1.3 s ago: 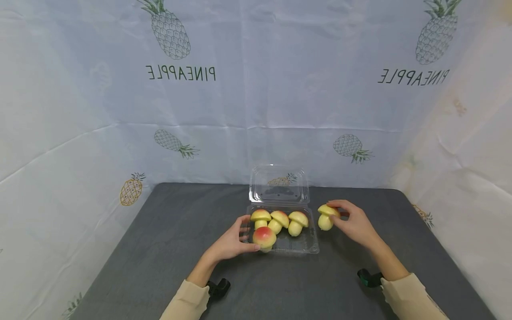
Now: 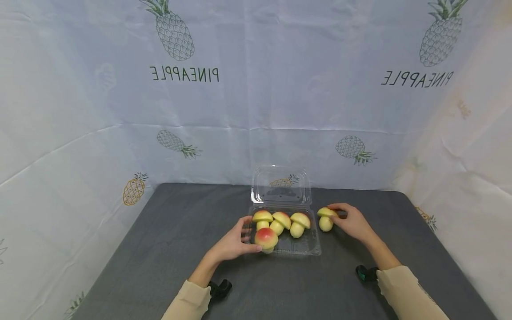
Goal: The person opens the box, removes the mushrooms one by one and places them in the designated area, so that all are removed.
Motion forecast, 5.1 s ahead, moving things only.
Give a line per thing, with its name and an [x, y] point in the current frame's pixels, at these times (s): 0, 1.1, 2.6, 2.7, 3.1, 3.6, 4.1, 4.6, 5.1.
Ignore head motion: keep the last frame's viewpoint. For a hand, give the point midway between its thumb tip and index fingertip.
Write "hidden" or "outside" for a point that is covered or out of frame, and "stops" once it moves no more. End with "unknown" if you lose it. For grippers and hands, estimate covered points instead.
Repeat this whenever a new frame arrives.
yellow toy mushroom with red-tipped cap: [266, 239] [266, 239] [266, 239] [266, 239] [266, 239] [266, 239] [268, 238] [277, 237] [283, 234]
right hand: [330, 213] [316, 215] [276, 237] [274, 238] [266, 240] [264, 241] [266, 240] [274, 236] [283, 232]

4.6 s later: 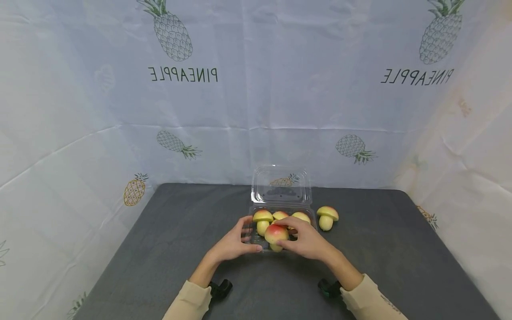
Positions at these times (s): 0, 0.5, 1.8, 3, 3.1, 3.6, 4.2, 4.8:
yellow toy mushroom with red-tipped cap: [277, 236] [283, 233] [308, 227] [336, 222] [338, 221] [345, 217] [349, 217] [348, 220]
right hand: [274, 236] [283, 232] [311, 226] [341, 219] [343, 218] [351, 215] [356, 212] [352, 215]

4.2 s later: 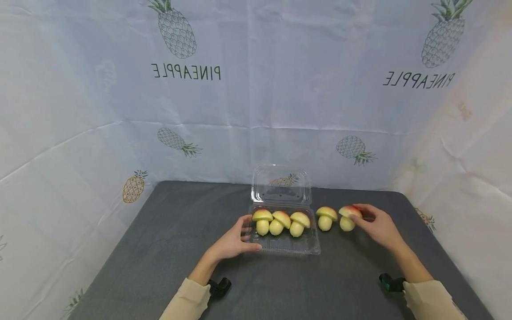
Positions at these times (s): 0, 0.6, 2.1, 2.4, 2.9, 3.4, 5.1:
right hand: [355, 213] [352, 215] [353, 211] [346, 211] [335, 212] [321, 214] [297, 219]

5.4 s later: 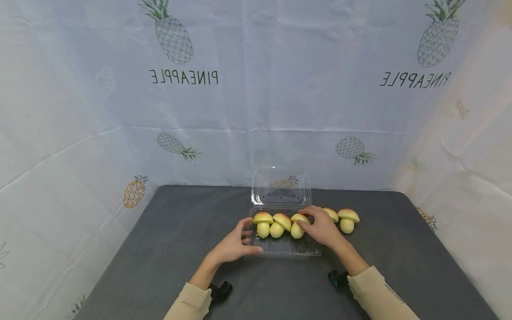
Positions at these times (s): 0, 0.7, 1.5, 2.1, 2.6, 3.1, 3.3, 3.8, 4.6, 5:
yellow toy mushroom with red-tipped cap: [299, 225] [303, 222] [316, 222] [328, 222] [343, 220] [356, 214] [363, 211] [370, 209] [369, 216] [369, 220]
right hand: [298, 220] [303, 216] [318, 215] [331, 216] [346, 214] [363, 208] [369, 205] [378, 203] [375, 210] [373, 215]

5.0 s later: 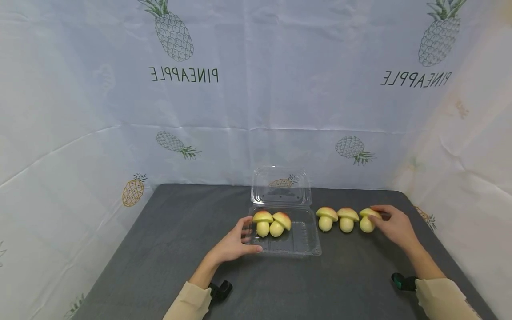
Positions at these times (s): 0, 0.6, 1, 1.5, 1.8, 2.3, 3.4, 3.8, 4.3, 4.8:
right hand: [373, 214] [370, 218] [371, 217] [371, 214] [364, 214] [350, 215] [314, 220] [305, 221] [294, 222] [285, 223]

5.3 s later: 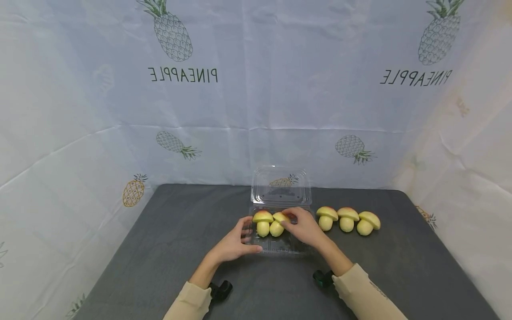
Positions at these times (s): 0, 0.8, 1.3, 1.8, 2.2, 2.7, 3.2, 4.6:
yellow toy mushroom with red-tipped cap: [279, 223] [281, 223] [284, 223] [287, 224] [292, 225] [300, 225] [310, 227] [347, 229]
right hand: [281, 220] [281, 218] [284, 218] [287, 219] [292, 220] [301, 220] [311, 222] [353, 225]

